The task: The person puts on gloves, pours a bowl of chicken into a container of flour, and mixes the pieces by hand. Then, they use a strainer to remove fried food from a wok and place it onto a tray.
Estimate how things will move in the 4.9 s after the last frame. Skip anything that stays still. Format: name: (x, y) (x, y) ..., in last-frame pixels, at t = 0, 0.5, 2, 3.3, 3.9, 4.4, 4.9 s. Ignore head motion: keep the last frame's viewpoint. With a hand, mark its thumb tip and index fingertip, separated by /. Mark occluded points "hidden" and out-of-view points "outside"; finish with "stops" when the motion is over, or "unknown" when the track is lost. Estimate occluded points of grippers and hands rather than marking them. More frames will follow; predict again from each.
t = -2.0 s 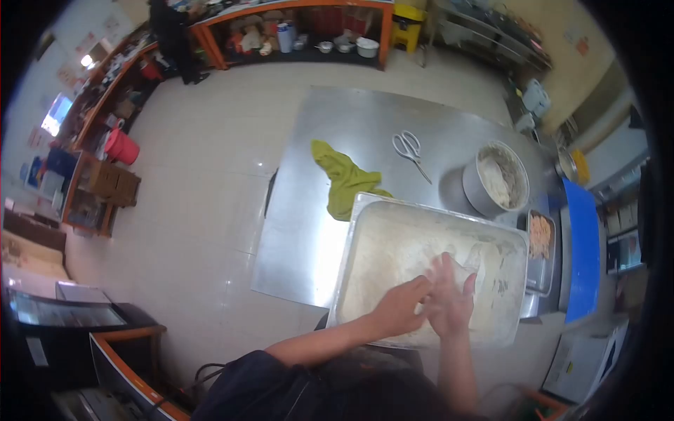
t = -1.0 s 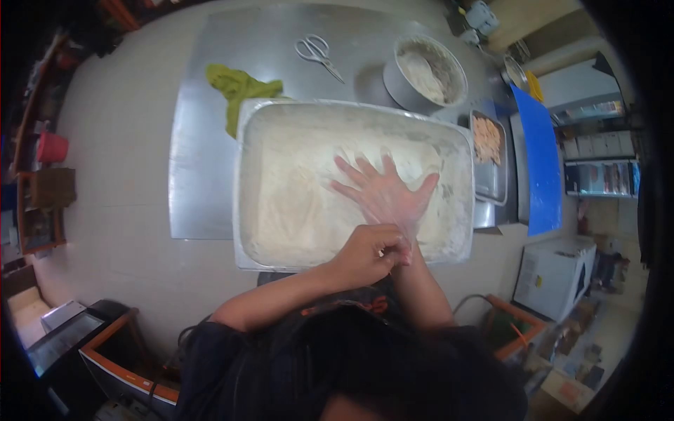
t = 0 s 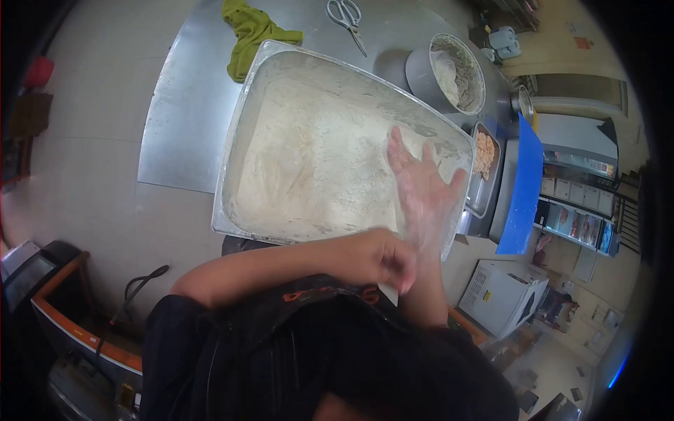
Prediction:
left hand: (398, 294)/(401, 291) (270, 214)/(266, 191) (280, 187)/(280, 171) (330, 152)/(300, 175) (308, 156)/(303, 142) (294, 126)/(296, 114) (298, 122)/(295, 114)
right hand: (472, 169)/(441, 134) (344, 156)/(362, 122) (368, 160)/(366, 137) (338, 189)/(346, 159) (359, 181)/(361, 166) (365, 212)/(364, 196) (350, 166)/(354, 139)

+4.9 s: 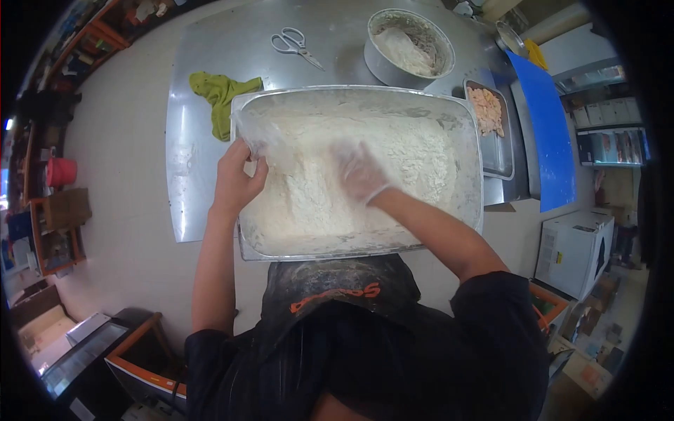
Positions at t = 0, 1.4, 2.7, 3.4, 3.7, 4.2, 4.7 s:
left hand: (263, 160)/(257, 155) (287, 127)/(263, 130) (412, 51)/(415, 50) (434, 54)/(435, 58) (438, 38)/(447, 45) (456, 18)/(477, 40) (452, 22)/(451, 26)
right hand: (345, 175)/(337, 150) (385, 191)/(384, 182) (433, 58)/(429, 65) (448, 66)/(445, 67) (458, 63)/(455, 61) (461, 69)/(460, 65) (448, 63)/(440, 60)

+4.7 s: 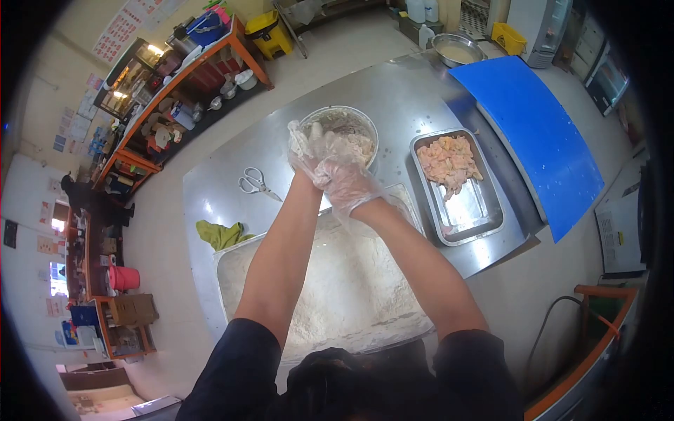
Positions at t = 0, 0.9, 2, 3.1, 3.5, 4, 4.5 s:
round metal bowl: (339, 140) (334, 150) (267, 143) (260, 265) (277, 277) (261, 276) (251, 248)
batch of battered chicken pieces: (354, 145) (331, 154) (258, 146) (285, 272) (308, 276) (321, 304) (321, 304)
left hand: (315, 128)/(332, 119) (298, 133)/(289, 129) (223, 118)/(216, 113) (241, 302)/(235, 295) (250, 312)/(251, 306) (230, 295)/(225, 294) (194, 219)/(187, 215)
right hand: (325, 179)/(322, 177) (374, 145)/(390, 142) (268, 119)/(268, 98) (268, 236)/(271, 204) (296, 239)/(308, 214) (275, 288)/(279, 265) (251, 306)/(261, 295)

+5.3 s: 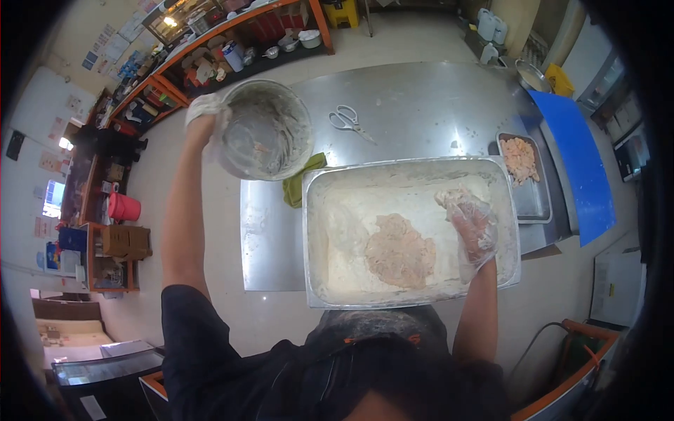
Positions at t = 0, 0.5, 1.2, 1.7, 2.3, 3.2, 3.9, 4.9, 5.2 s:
round metal bowl: (263, 131) (399, 122) (403, 127) stops
left hand: (227, 107)/(224, 108) (367, 109)/(366, 112) (416, 130)/(412, 121) (438, 121)/(433, 126) (422, 123)/(420, 126) (350, 238)/(339, 227) (347, 232)/(356, 216) (336, 213)/(358, 211) (351, 209)/(390, 221)
right hand: (451, 218)/(455, 199) (479, 229)/(483, 209) (521, 182)/(496, 168) (493, 185)/(478, 180) (507, 197)/(485, 185) (437, 220)/(438, 214) (384, 242)/(389, 227) (375, 265)/(374, 245) (370, 281)/(369, 260)

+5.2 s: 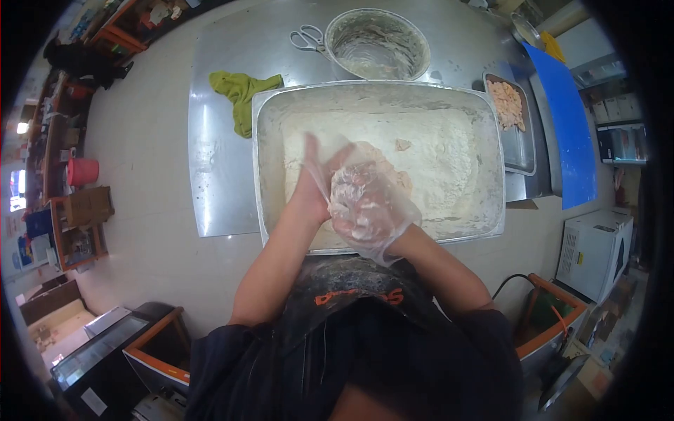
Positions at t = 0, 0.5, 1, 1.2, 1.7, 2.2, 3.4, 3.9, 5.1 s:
batch of battered chicken pieces: (379, 172) (379, 172) (379, 172) (363, 171) (349, 180) (342, 172) (333, 184) (332, 191) (328, 179)
left hand: (309, 134)/(358, 150) (293, 143)/(334, 136) (314, 153)/(307, 152) (315, 145)/(302, 143) (345, 157)/(328, 151) (322, 127)/(303, 127) (331, 179)/(319, 169) (315, 146)/(308, 151) (314, 142)/(311, 140)
right hand: (334, 225)/(333, 198) (320, 253)/(314, 241) (429, 207)/(432, 203) (395, 188)/(398, 183) (353, 156)/(353, 164) (366, 150)/(366, 135) (342, 193)/(340, 185) (333, 150)/(335, 148) (329, 145)/(331, 145)

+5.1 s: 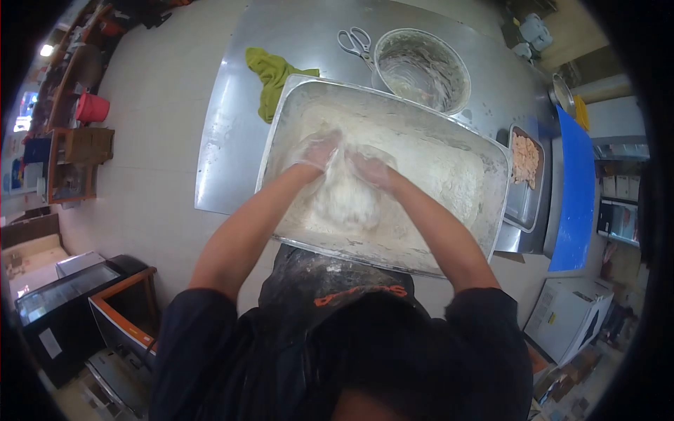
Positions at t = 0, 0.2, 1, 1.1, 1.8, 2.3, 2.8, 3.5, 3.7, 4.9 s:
batch of battered chicken pieces: (345, 194) (352, 200) (337, 175) (347, 171) (342, 199) (334, 163) (338, 200) (365, 136) (352, 156) (345, 182)
left hand: (334, 147)/(331, 143) (329, 162)/(317, 156) (305, 152)/(302, 122) (314, 142)/(307, 123) (345, 167)/(347, 165) (315, 129)/(315, 120) (328, 167)/(324, 166) (335, 157)/(311, 149) (330, 163)/(315, 134) (329, 138)/(318, 131)
right hand: (348, 154)/(348, 154) (384, 164)/(387, 171) (373, 172)/(371, 157) (366, 143)/(369, 132) (349, 176)/(338, 175) (357, 132)/(357, 126) (356, 186)/(359, 184) (374, 157)/(370, 133) (362, 179)/(352, 124) (378, 155)/(389, 159)

